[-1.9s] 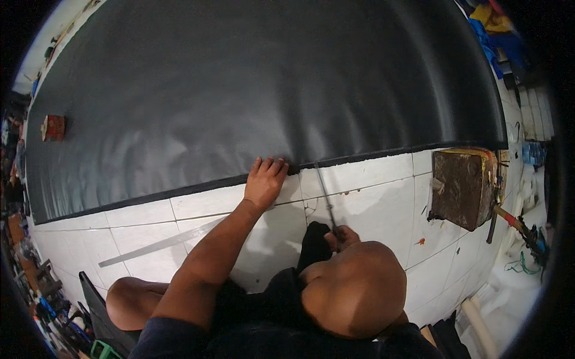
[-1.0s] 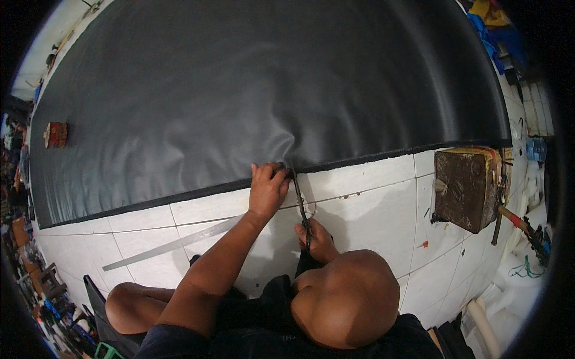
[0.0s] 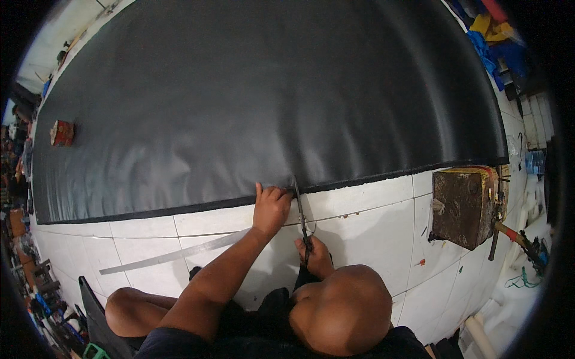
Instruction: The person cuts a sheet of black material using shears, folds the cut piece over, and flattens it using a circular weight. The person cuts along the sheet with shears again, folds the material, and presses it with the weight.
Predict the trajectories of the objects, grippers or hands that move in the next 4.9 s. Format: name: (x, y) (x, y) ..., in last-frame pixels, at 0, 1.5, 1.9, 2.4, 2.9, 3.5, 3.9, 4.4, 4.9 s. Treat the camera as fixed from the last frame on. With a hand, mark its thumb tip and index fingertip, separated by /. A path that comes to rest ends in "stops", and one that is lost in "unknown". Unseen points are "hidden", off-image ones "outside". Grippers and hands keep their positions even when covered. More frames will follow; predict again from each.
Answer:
large black-handled shears: (302, 218) (291, 171) (288, 154) (284, 120) (280, 90) (272, 53) (268, 35) stops
left hand: (287, 202)/(289, 194) (281, 223)/(287, 202) (280, 223)/(284, 200) (284, 227)/(289, 202) (287, 230)/(291, 207) (288, 233)/(291, 208) (287, 234)/(290, 209) (272, 86)/(252, 68) (282, 99)/(257, 80)
right hand: (296, 240)/(303, 249) (285, 184)/(289, 199) (280, 169)/(288, 186) (277, 132)/(285, 151) (271, 97)/(280, 115) (265, 54)/(269, 72) (259, 33)/(264, 49) (258, 38)/(264, 52) (262, 43)/(267, 58)

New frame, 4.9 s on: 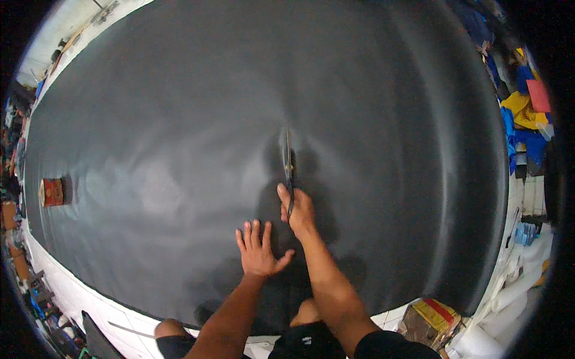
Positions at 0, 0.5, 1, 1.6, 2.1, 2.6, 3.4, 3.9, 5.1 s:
large black-handled shears: (289, 171) (286, 101) (280, 50) (276, 43) (277, 18) outside outside outside (369, 194)
left hand: (293, 252)/(268, 224) (292, 261)/(268, 234) (291, 262)/(268, 238) (253, 81)/(240, 71) (256, 89)/(243, 77) unknown
right hand: (281, 186)/(284, 201) (277, 130)/(282, 151) (271, 70)/(278, 91) (269, 78)/(277, 98) (273, 61)/(279, 78) (272, 25)/(277, 40) outside/(275, 4) outside (347, 217)/(368, 212)

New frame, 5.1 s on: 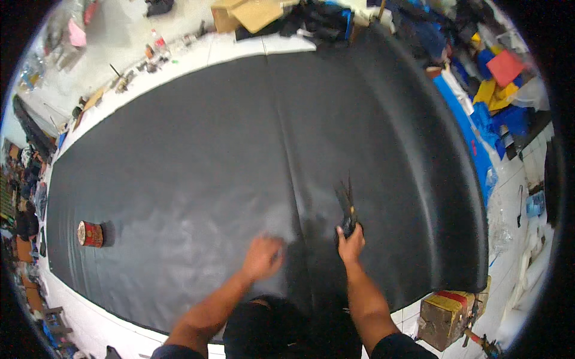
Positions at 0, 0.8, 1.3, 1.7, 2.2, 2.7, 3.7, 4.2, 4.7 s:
large black-handled shears: (349, 208) (368, 344) (371, 353) stops
black leather-like sheet on a roll: (373, 157) (373, 157) (389, 213) (396, 196) (406, 176) (448, 114) outside (81, 125) (43, 153)
left hand: (284, 254)/(283, 243) outside/(230, 358) outside/(253, 357) outside (359, 295)/(338, 290) (444, 212)/(429, 203) (168, 1)/(168, 5) (78, 85)/(78, 87) (51, 114)/(49, 115)
right hand: (343, 233)/(360, 227) (355, 345)/(359, 347) (327, 328)/(340, 312) (366, 303)/(365, 303) (417, 338)/(413, 334) (463, 303)/(494, 254) outside (57, 295)/(63, 295) (37, 284)/(41, 287)

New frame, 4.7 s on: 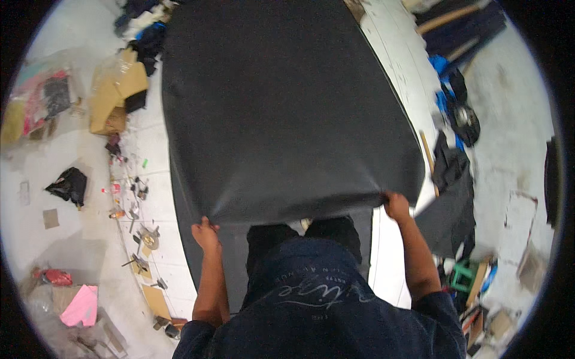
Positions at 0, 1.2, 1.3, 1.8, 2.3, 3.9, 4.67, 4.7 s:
black leather-like sheet on a roll: (283, 108) (303, 206) (300, 206) (293, 186) (283, 170) (315, 178) (324, 177) (324, 178)
red cylindrical can weight: (311, 222) (311, 222) (311, 222) (311, 222) (311, 222) (310, 254) stops
left hand: (207, 215)/(207, 221) (220, 266)/(219, 262) (222, 252)/(217, 249) (230, 223)/(221, 223) (246, 219)/(250, 219) (233, 217)/(231, 216) (231, 222)/(232, 224) (230, 223)/(232, 224)
right hand: (389, 205)/(386, 196) (370, 252)/(369, 241) (367, 242)/(365, 231) (354, 215)/(352, 208) (315, 227)/(321, 217) (367, 208)/(367, 214) (371, 214)/(371, 217) (371, 214)/(370, 217)

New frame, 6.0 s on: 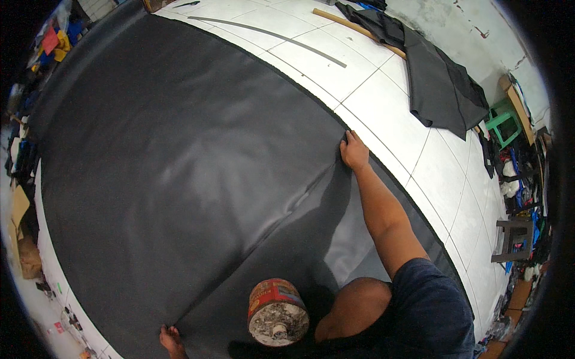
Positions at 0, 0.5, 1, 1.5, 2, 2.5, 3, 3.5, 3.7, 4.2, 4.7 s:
black leather-like sheet on a roll: (180, 148) (175, 191) (136, 225) (127, 230) (136, 224) (123, 136) stops
red cylindrical can weight: (278, 313) (278, 313) (278, 313) (278, 313) (278, 307) (271, 298) (239, 293) (227, 261) (208, 255) (209, 244) (209, 244)
left hand: (161, 325)/(165, 325) (166, 319)/(169, 321) (161, 319)/(167, 322) (161, 318)/(165, 322) (162, 326)/(154, 335) (171, 305)/(156, 296) (171, 315)/(157, 306) (193, 332)/(177, 324) (182, 331)/(167, 321) outside (144, 256)/(142, 252)
right hand: (343, 142)/(350, 131) (326, 152)/(329, 135) (290, 225)/(273, 208) (296, 215)/(277, 198) (279, 289)/(269, 271) (291, 308)/(286, 297) (242, 297)/(245, 281) (223, 268)/(230, 253) (207, 267)/(203, 245) (411, 334)/(406, 313) (519, 170)/(515, 177)

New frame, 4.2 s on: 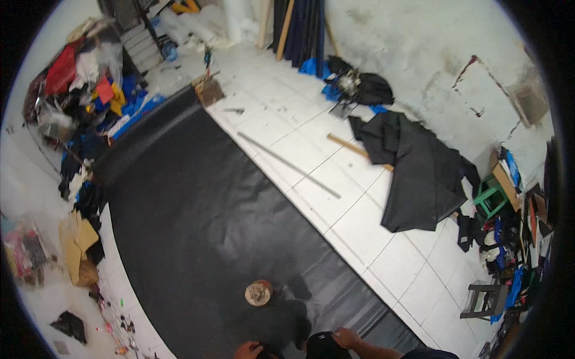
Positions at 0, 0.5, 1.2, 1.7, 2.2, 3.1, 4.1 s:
large black-handled shears: (234, 110) (234, 110) (234, 110) (234, 110) (234, 110) (234, 110) (246, 128)
left hand: (263, 344)/(257, 340) (260, 294)/(253, 293) (298, 178)/(293, 189) (260, 151)/(261, 160) (252, 100)/(253, 107) (257, 111)/(256, 118) (237, 137)/(233, 138)
right hand: (333, 339)/(336, 332) (410, 282)/(413, 283) (428, 189)/(427, 191) (320, 93)/(321, 94) (254, 72)/(251, 75) (229, 99)/(231, 99) (249, 118)/(251, 118)

